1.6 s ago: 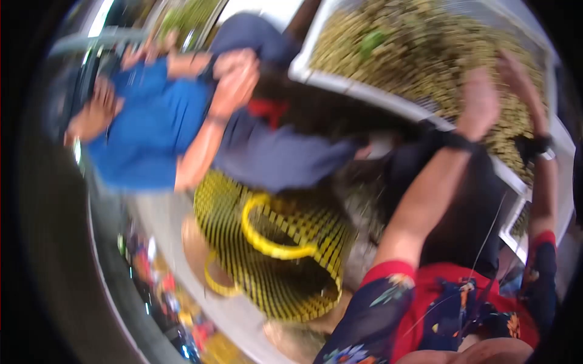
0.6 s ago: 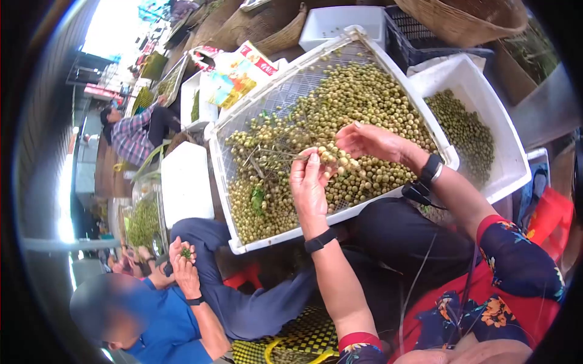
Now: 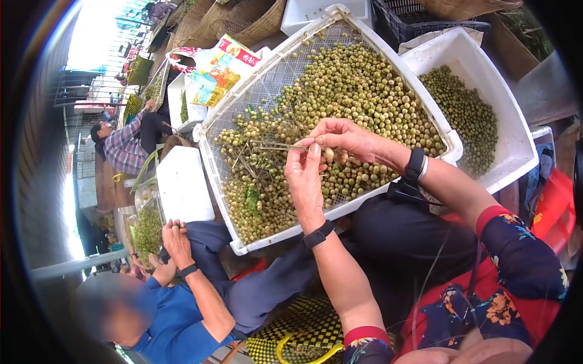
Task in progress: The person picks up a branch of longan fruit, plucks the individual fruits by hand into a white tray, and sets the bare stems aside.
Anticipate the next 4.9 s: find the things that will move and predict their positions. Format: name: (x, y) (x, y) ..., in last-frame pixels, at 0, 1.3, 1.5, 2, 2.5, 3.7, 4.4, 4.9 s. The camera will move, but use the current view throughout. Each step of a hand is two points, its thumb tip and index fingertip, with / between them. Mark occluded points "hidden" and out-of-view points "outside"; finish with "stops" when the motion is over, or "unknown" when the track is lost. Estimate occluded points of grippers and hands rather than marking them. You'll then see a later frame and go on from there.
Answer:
longan branch: (312, 148) (307, 151) (295, 156) (299, 148) (301, 152) hidden hidden hidden
left hand: (310, 144)/(312, 141) (303, 140)/(307, 141) (283, 150)/(287, 149) (303, 141)/(307, 137) (298, 148)/(304, 145) (338, 286)/(333, 285) (322, 144)/(330, 142) (316, 151)/(311, 142)
right hand: (317, 141)/(312, 140) (331, 150)/(330, 146) (352, 140)/(346, 137) (316, 148)/(318, 143) (324, 128)/(321, 131) (318, 147)/(317, 147) (314, 133)/(302, 129) (324, 158)/(320, 151)

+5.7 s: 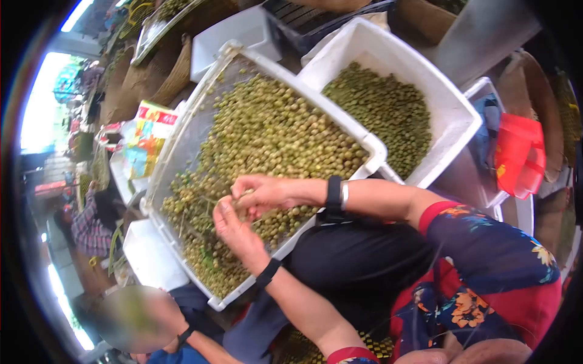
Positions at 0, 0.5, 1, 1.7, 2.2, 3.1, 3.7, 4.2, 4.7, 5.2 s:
small longan sprig: (230, 202) (234, 204) (225, 204) (233, 204) (228, 203) (227, 213) (216, 233) (261, 343) hidden hidden
left hand: (224, 200)/(228, 196) (219, 203)/(224, 198) (211, 214)/(216, 202) (217, 215)/(222, 204) (217, 209)/(224, 197) (208, 225)/(215, 216) (201, 240)/(209, 229) (254, 341)/(255, 332) (258, 303)/(256, 298) (224, 251)/(224, 247)
right hand: (236, 207)/(239, 199) (246, 198)/(244, 194) (238, 216)/(242, 205) (243, 195)/(247, 197) (233, 209)/(243, 209) (243, 182)/(238, 179) (240, 199)/(245, 201) (253, 214)/(249, 210) (237, 235)/(235, 231) (253, 218)/(245, 217)

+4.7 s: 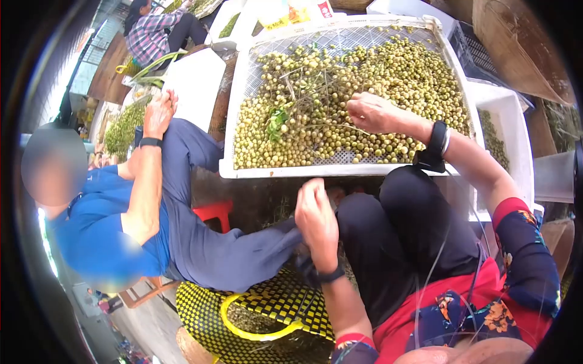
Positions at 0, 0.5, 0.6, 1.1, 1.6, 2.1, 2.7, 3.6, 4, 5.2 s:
longan branch: hidden (332, 120) (329, 110) (399, 92) (403, 90) (388, 90) (367, 96) (380, 86) (385, 80) (365, 76)
left hand: (322, 187)/(321, 182) (328, 119)/(329, 116) (321, 101)/(323, 99) (383, 77)/(385, 78) (399, 83)/(398, 87) (378, 82)/(381, 91) (361, 87)/(362, 95) (361, 68)/(366, 74) (386, 69)/(389, 75) (365, 68)/(366, 71)
right hand: (353, 119)/(353, 115) (375, 121)/(368, 115) (381, 120)/(376, 118) (425, 91)/(406, 82) (409, 97)/(398, 88) (400, 103)/(400, 95) (391, 114)/(389, 106) (409, 91)/(405, 84) (395, 84)/(391, 90) (421, 87)/(417, 96)

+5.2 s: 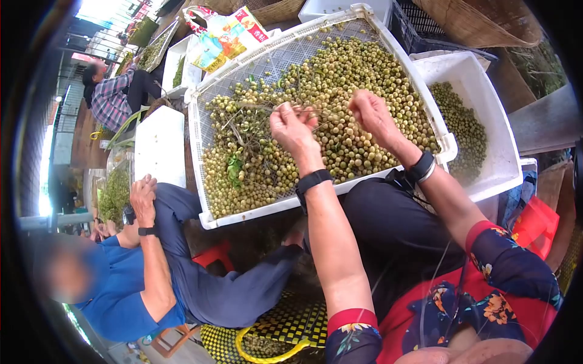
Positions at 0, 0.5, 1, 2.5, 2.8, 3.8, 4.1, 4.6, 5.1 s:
longan branch: (290, 109) (305, 106) (313, 107) (278, 128) (225, 227) hidden hidden hidden hidden
longan branch: hidden hidden hidden hidden hidden (278, 144) (281, 143) (314, 119) (299, 125)
left hand: (286, 101)/(290, 103) (290, 98)/(301, 94) (301, 99)/(311, 98) (255, 119)/(261, 116) (231, 223)/(241, 213) (283, 142)/(283, 138) (279, 134)/(279, 128) (304, 113)/(309, 112) (287, 118)/(297, 119)
right hand: (351, 99)/(349, 110) (328, 112)/(323, 116) (332, 117)/(333, 120) (400, 144)/(394, 152) (463, 97)/(458, 102) (369, 131)/(367, 130) (333, 129)/(318, 142) (339, 126)/(335, 127) (355, 117)/(352, 116)

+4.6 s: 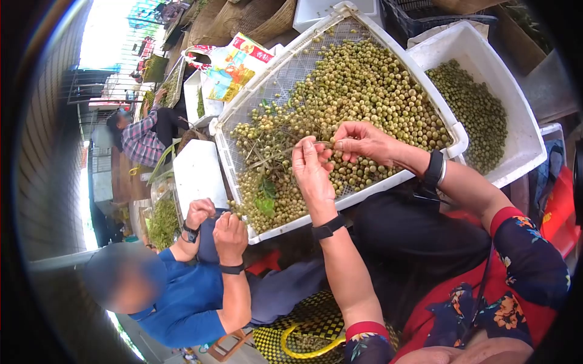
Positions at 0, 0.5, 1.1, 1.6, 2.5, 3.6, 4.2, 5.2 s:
longan branch: (314, 145) (302, 152) (305, 143) (271, 254) hidden hidden hidden hidden
longan branch with pale green stem: hidden hidden hidden hidden (296, 146) (315, 142) (305, 153) (290, 169)
left hand: (303, 142)/(309, 138) (291, 148)/(300, 147) (300, 140)/(313, 142) (296, 252)/(305, 252) (284, 131)/(292, 136) (308, 133)/(318, 136) (278, 152)/(286, 146) (271, 166)/(280, 163)
right hand: (337, 146)/(336, 146) (354, 131)/(352, 130) (346, 134)/(344, 143) (366, 128)/(368, 126) (378, 154)/(376, 151) (328, 142)/(325, 140) (328, 126)/(314, 146) (321, 129)/(326, 132)

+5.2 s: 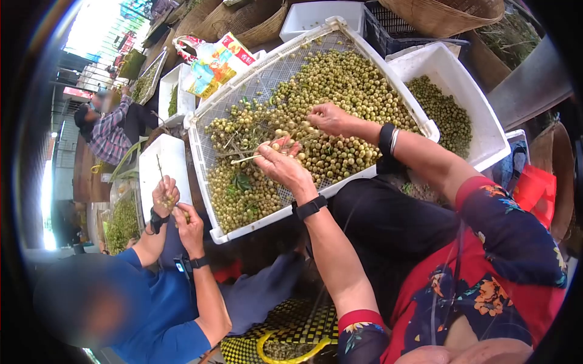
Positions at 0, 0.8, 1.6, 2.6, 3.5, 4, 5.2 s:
longan branch with pale green stem: (278, 149) (294, 142) (284, 147) (286, 138) (289, 142) (289, 132) (289, 122)
left hand: (260, 145)/(268, 144) (276, 132)/(287, 131) (258, 141)/(267, 137) (269, 132)/(277, 127) (263, 138)/(273, 132) (277, 124)/(284, 120) (282, 117)/(287, 110)
right hand: (308, 118)/(310, 124) (299, 109)/(289, 130) (315, 113)/(312, 125) (301, 129)/(307, 128) (312, 128)/(304, 123) (305, 124)/(310, 121) (303, 125)/(294, 122)

